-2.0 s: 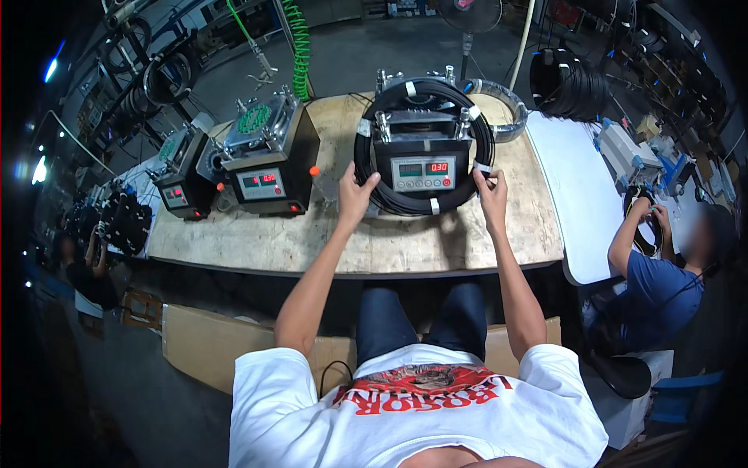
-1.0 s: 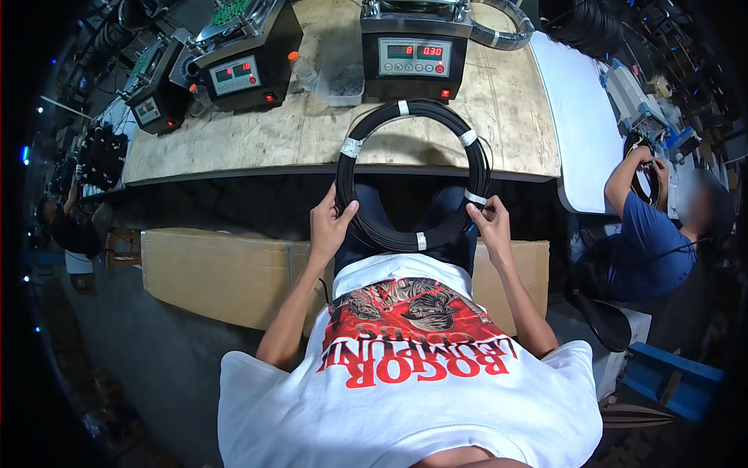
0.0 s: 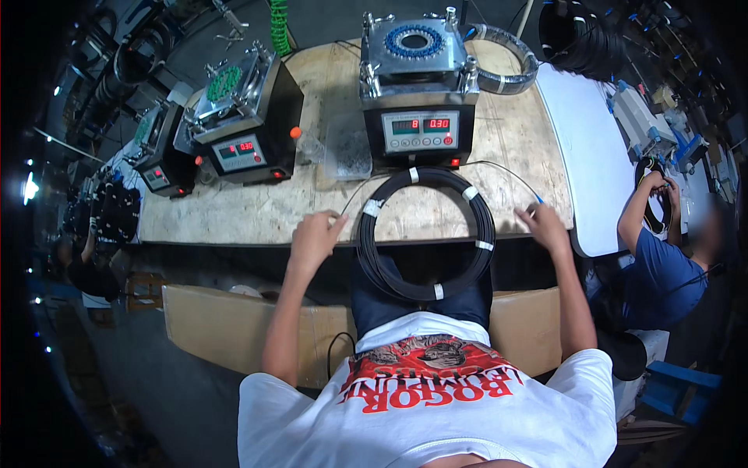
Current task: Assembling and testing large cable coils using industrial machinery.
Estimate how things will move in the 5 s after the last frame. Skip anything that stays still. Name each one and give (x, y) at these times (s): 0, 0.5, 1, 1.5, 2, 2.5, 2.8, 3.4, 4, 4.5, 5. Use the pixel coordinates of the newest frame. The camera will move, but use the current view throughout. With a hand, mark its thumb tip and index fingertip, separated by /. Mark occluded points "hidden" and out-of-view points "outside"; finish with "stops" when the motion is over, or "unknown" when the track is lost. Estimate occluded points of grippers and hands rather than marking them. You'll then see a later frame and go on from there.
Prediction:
square metal fixture plate with blue ring: (413, 46) (413, 47) (396, 21) (381, 6) (362, 7) (378, 5) (378, 5) (378, 5) (378, 5) (378, 5) (360, 9)
metal spray gun on green hose: (233, 28) (233, 28) (233, 28) (233, 28) (233, 28) (233, 28) (240, 22) (238, 16) outside outside outside
left hand: (346, 217)/(335, 220) (379, 49)/(376, 48) (375, 45)/(373, 28) (361, 39)/(345, 47) (360, 48)/(353, 52) (245, 12)/(232, 11) (252, 12)/(236, 23) outside/(251, 1) outside outside (355, 30)/(350, 16)
right hand: (515, 210)/(527, 218) (452, 32)/(454, 49) outside/(434, 5) (434, 7)/(436, 11) (457, 8)/(457, 14) (464, 8)/(464, 17) (474, 14)/(473, 24) (469, 14)/(469, 21) outside outside outside

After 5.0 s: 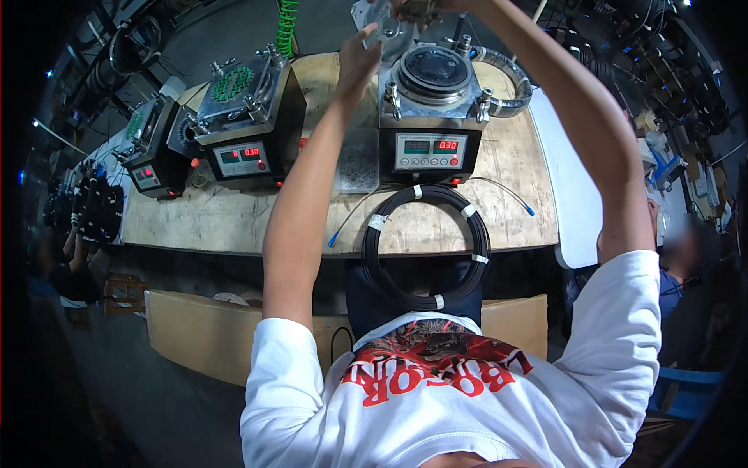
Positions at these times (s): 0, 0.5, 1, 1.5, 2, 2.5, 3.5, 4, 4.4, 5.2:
metal spray gun on green hose: (415, 11) (425, 8) (443, 9) (394, 18) outside outside outside (425, 16) (433, 14) outside
dark round polishing pad: (434, 67) (434, 67) (434, 67) (434, 67) (434, 67) (434, 67) (393, 45) (378, 44) (387, 45) (436, 70)
left hand: (374, 48)/(368, 33) (382, 48)/(375, 27) (354, 60)/(353, 38) (357, 54)/(354, 43) (374, 57)/(363, 31) (377, 53)/(370, 30) (425, 57)/(432, 43) (401, 63)/(395, 46) (409, 66)/(406, 41) (425, 90)/(439, 76)
right hand: (377, 13)/(378, 17) (412, 15)/(414, 16) outside/(408, 7) (376, 5)/(362, 2) outside outside outside (412, 14)/(397, 18) (413, 9)/(408, 15) outside

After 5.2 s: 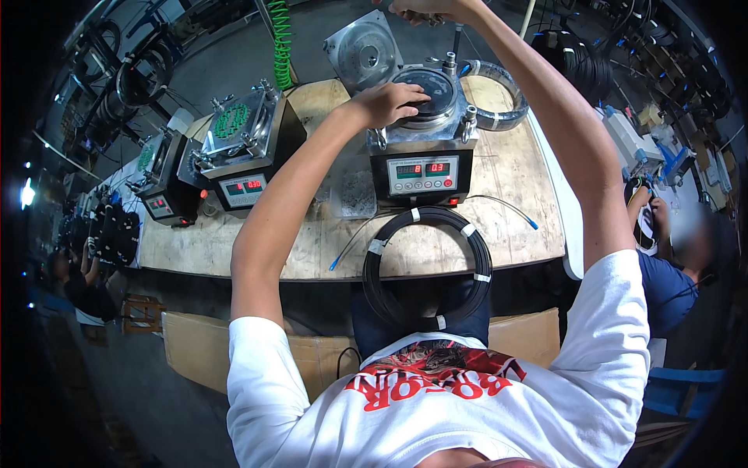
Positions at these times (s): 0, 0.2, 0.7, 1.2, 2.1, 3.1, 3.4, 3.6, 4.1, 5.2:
metal spray gun on green hose: (418, 15) (414, 15) (409, 19) (382, 11) (231, 39) (242, 68) stops
clear bottle with orange cap: (311, 187) (311, 187) (311, 187) (311, 187) (311, 187) (311, 187) (316, 180) (313, 178) (384, 61) (402, 68)
left hand: (415, 112)/(428, 96) (416, 107)/(432, 88) (421, 110)/(427, 87) (362, 51)/(369, 35) (240, 17)/(243, 26) (300, 120)/(293, 94) (327, 181)/(302, 158) (323, 175)/(306, 167) (393, 62)/(372, 48) (370, 94)/(366, 75)
right hand: (395, 3)/(405, 10) (387, 2)/(397, 12) (390, 9)/(389, 13) (370, 9)/(374, 15) (466, 80)/(451, 59) (462, 73)/(451, 57) (459, 74)/(447, 59) (453, 77)/(444, 61) (403, 80)/(409, 50) (411, 62)/(405, 58)

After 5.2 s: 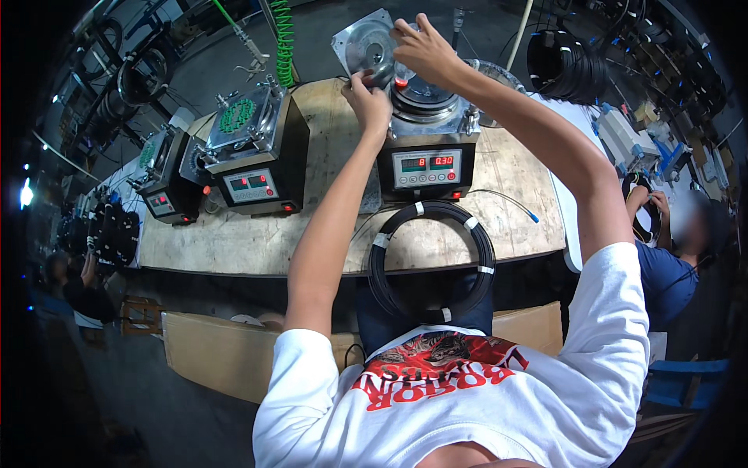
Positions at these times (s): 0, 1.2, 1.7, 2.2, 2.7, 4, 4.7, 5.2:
square metal fixture plate with blue ring: (367, 50) (367, 50) (367, 50) (367, 50) (372, 49) (418, 81) (420, 88) (420, 88)
clear bottle with orange cap: (407, 64) (354, 87) (316, 167) (323, 181) stops
left hand: (374, 91)/(369, 72) (360, 68)/(359, 56) (327, 157)/(314, 154) (330, 129)/(309, 117) (368, 76)/(352, 88) (382, 93)/(375, 86) (385, 121)/(369, 90) (414, 85)/(399, 56)
right hand: (414, 60)/(407, 56) (398, 82)/(392, 48) (452, 62)/(445, 53) (453, 65)/(446, 57) (449, 66)/(442, 60) (450, 80)/(452, 71) (466, 114)/(463, 95) (463, 76)/(456, 71)

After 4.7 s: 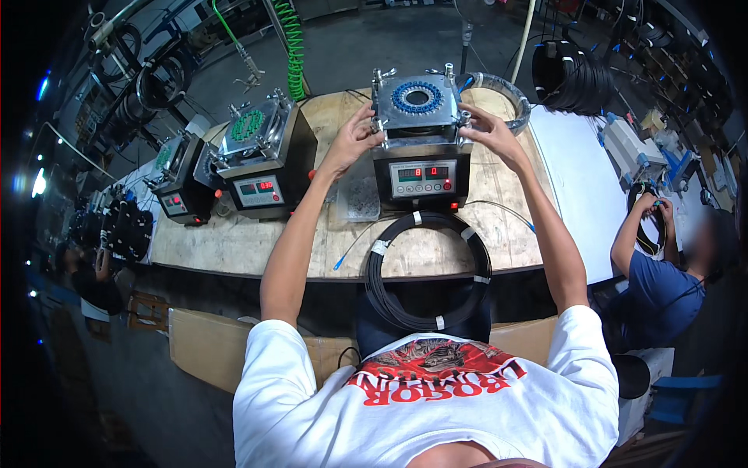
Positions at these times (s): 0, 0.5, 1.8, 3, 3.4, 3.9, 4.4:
left hand: (383, 133)/(371, 104) (410, 98)/(397, 71) (359, 121)/(359, 100) (348, 234)/(359, 232) (392, 206)/(397, 196) (430, 209)/(429, 203) (434, 213)/(432, 209)
right hand: (462, 125)/(461, 107) (459, 89)/(455, 85) (471, 108)/(471, 92) (509, 234)/(504, 227) (458, 201)/(456, 189) (442, 202)/(435, 197) (439, 210)/(433, 201)

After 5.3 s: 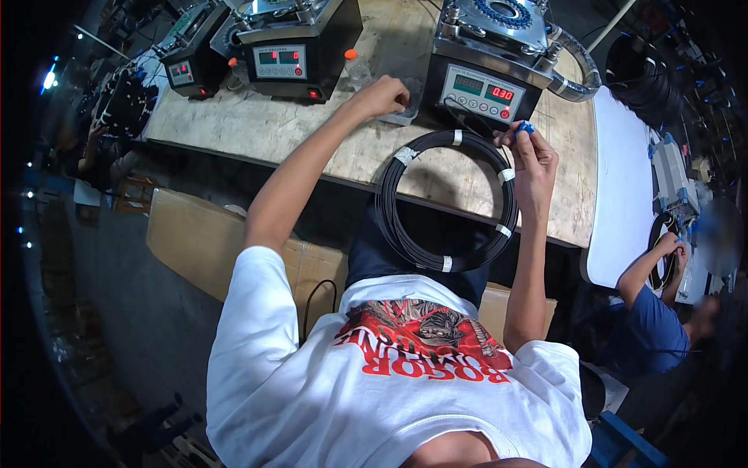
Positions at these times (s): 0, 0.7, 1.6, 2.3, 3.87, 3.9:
black cable coil with white tape and blue connectors: (448, 201) (446, 202) (470, 209) (473, 213) (447, 202) (446, 203)
left hand: (403, 107)/(402, 101) (402, 99)/(402, 92) (519, 133)/(524, 132) (508, 135)/(514, 135) (397, 107)/(399, 98) (397, 107)/(399, 98)
right hand: (522, 134)/(510, 126) (520, 138)/(509, 131) (516, 153)/(507, 140) (510, 155)/(499, 142) (521, 150)/(512, 143) (521, 150)/(512, 143)

